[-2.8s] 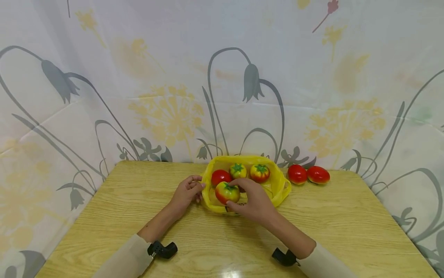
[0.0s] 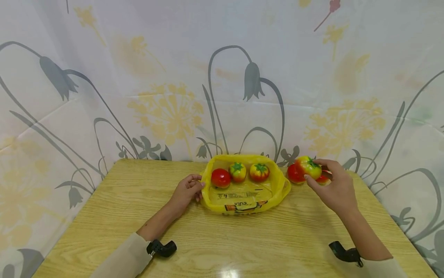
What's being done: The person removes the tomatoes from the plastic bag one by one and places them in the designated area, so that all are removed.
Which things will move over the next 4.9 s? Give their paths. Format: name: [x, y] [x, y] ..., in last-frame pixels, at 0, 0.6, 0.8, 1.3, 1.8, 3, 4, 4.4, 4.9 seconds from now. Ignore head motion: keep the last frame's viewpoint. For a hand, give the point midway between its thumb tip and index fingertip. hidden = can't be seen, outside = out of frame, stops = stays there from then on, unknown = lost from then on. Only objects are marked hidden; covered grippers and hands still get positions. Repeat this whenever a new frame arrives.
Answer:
yellow-red tomato with green stem: [308, 168] [318, 167] [322, 167] [330, 167] [336, 169] [341, 175] stops
right hand: [310, 170] [320, 167] [324, 166] [332, 166] [338, 168] [343, 174] [340, 173] [340, 172] [341, 169]

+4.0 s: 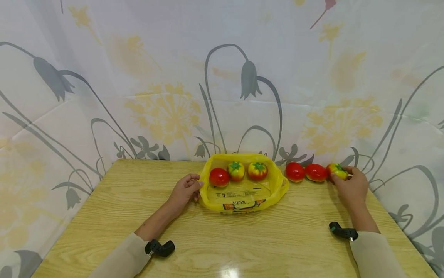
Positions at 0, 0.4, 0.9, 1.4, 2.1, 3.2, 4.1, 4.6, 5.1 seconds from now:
right hand: [338, 171] [338, 170] [339, 167] [326, 159] [311, 156] [282, 163] [259, 170] [255, 169] [255, 171]

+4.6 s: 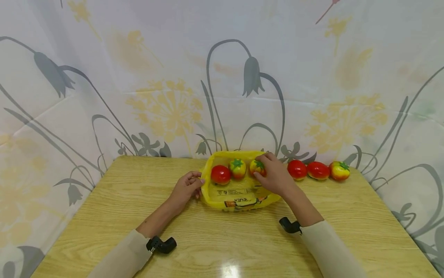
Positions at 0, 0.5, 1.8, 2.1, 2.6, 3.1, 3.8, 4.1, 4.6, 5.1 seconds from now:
yellow-red tomato with green stem: [258, 168] [258, 168] [256, 173] [255, 172] [258, 172] [261, 169] [268, 169] [274, 171] [285, 172] [297, 175]
right hand: [256, 167] [257, 169] [255, 173] [254, 173] [256, 172] [261, 169] [268, 169] [272, 171] [284, 172] [296, 176]

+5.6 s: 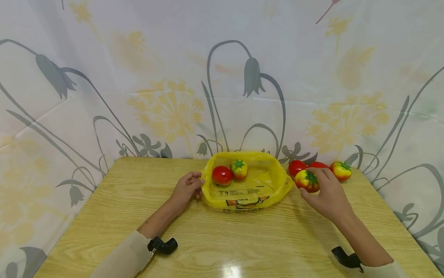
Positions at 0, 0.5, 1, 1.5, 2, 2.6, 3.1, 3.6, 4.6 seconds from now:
right hand: [305, 181] [304, 183] [303, 185] [301, 186] [302, 187] [301, 184] [288, 179] [280, 174] [251, 169]

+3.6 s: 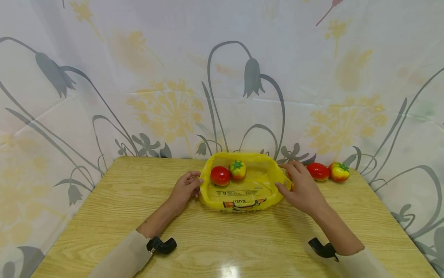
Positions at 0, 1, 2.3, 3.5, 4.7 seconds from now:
right hand: [279, 175] [251, 170] [236, 168] [237, 172] [240, 172]

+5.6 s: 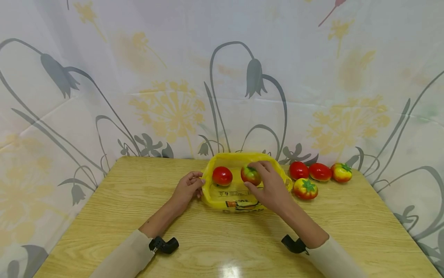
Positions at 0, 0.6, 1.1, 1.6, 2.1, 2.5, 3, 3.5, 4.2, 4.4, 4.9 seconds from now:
yellow-red tomato with green stem: [251, 175] [261, 178] [276, 178] [291, 179] [305, 177] [311, 176] [320, 176] [326, 178] [330, 182] [330, 184] [329, 187]
right hand: [248, 176] [258, 178] [273, 179] [287, 180] [302, 179] [308, 177] [316, 175] [323, 175] [327, 180] [327, 182] [326, 187]

